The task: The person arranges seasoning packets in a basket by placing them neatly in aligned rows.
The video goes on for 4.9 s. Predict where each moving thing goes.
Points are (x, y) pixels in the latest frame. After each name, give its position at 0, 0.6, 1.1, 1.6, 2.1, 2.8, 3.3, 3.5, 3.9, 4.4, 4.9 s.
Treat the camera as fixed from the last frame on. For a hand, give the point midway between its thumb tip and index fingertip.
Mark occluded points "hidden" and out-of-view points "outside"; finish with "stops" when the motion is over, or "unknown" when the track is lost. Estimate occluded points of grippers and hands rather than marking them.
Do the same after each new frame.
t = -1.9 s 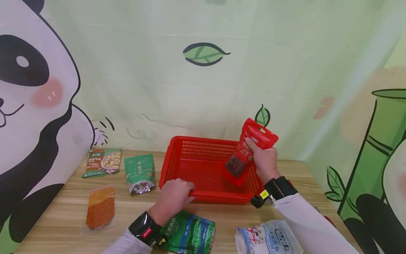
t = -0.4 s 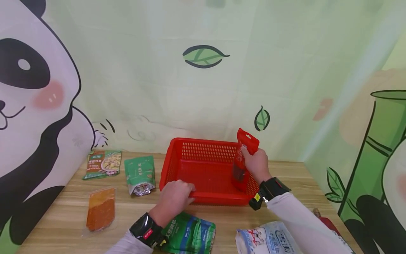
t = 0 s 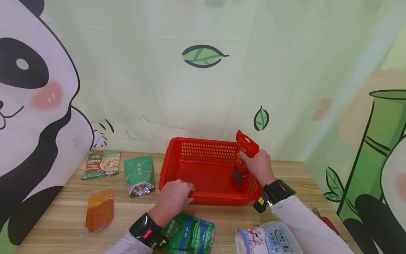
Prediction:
right hand: (239, 152) (239, 156) (238, 154) (237, 153) (237, 154) (237, 155) (237, 157) (239, 156) (247, 154) (240, 172) (232, 212)

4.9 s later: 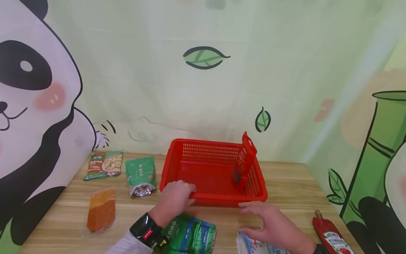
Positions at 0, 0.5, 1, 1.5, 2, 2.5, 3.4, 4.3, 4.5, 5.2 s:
white and blue salt pouch: (261, 247) (261, 247) (263, 242) (264, 243) (265, 242) (265, 242) (265, 241) (262, 231) (261, 227) (258, 214)
left hand: (194, 192) (194, 192) (194, 192) (194, 192) (194, 192) (194, 192) (194, 192) (195, 193) (195, 194) (210, 192)
right hand: (233, 213) (243, 237) (243, 240) (243, 240) (243, 240) (243, 241) (245, 239) (242, 228) (241, 225) (236, 212)

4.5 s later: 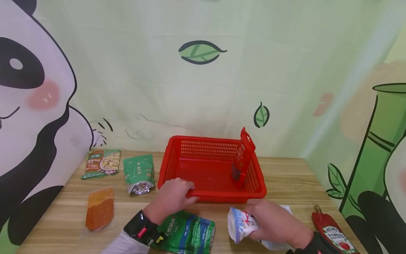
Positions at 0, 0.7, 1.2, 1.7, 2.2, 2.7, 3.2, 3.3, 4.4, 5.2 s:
white and blue salt pouch: (259, 225) (256, 213) (255, 210) (254, 211) (253, 210) (249, 205) (243, 197) (242, 195) (235, 181) (244, 186)
left hand: (194, 191) (208, 189) (222, 201) (228, 205) (227, 206) (225, 200) (221, 194) (219, 192) (212, 186) (219, 193)
right hand: (240, 222) (235, 209) (231, 210) (229, 213) (227, 213) (224, 205) (227, 197) (226, 197) (238, 185) (241, 171)

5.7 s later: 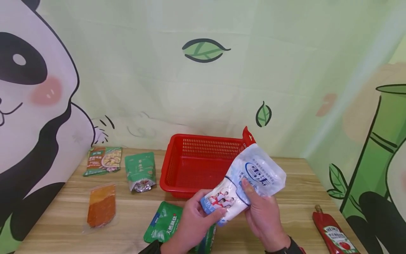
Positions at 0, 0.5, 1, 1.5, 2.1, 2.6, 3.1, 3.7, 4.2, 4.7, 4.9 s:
white and blue salt pouch: (244, 184) (250, 179) (253, 176) (255, 173) (253, 169) (253, 156) (247, 150) (240, 150) (234, 150) (227, 151) (223, 152)
left hand: (219, 193) (211, 189) (200, 180) (198, 186) (195, 189) stops
right hand: (242, 169) (248, 163) (252, 160) (255, 157) (253, 154) (252, 143) (244, 140) (235, 140) (229, 141) (223, 141) (220, 141)

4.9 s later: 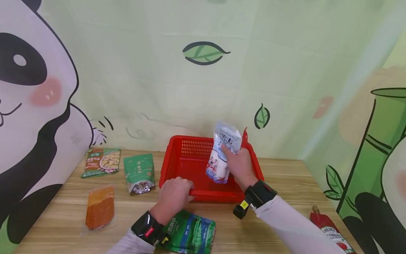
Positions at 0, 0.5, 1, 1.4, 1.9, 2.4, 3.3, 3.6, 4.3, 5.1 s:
white and blue salt pouch: (223, 153) (220, 154) (216, 156) (217, 154) (223, 158) (223, 163) (222, 168) (220, 166) (219, 160) (223, 161)
right hand: (219, 142) (216, 144) (212, 145) (213, 145) (219, 147) (220, 153) (220, 170) (218, 170) (216, 159) (220, 161)

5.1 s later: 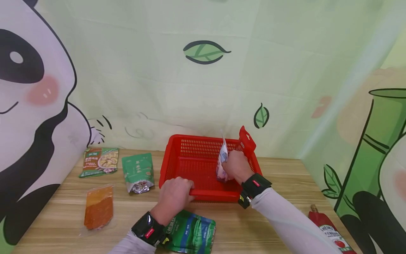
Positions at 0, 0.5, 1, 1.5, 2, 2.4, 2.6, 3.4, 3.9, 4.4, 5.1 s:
right hand: (220, 160) (221, 161) (222, 163) (221, 163) (224, 172) (224, 173) (225, 174) (225, 185) (225, 191) (226, 189) (226, 188)

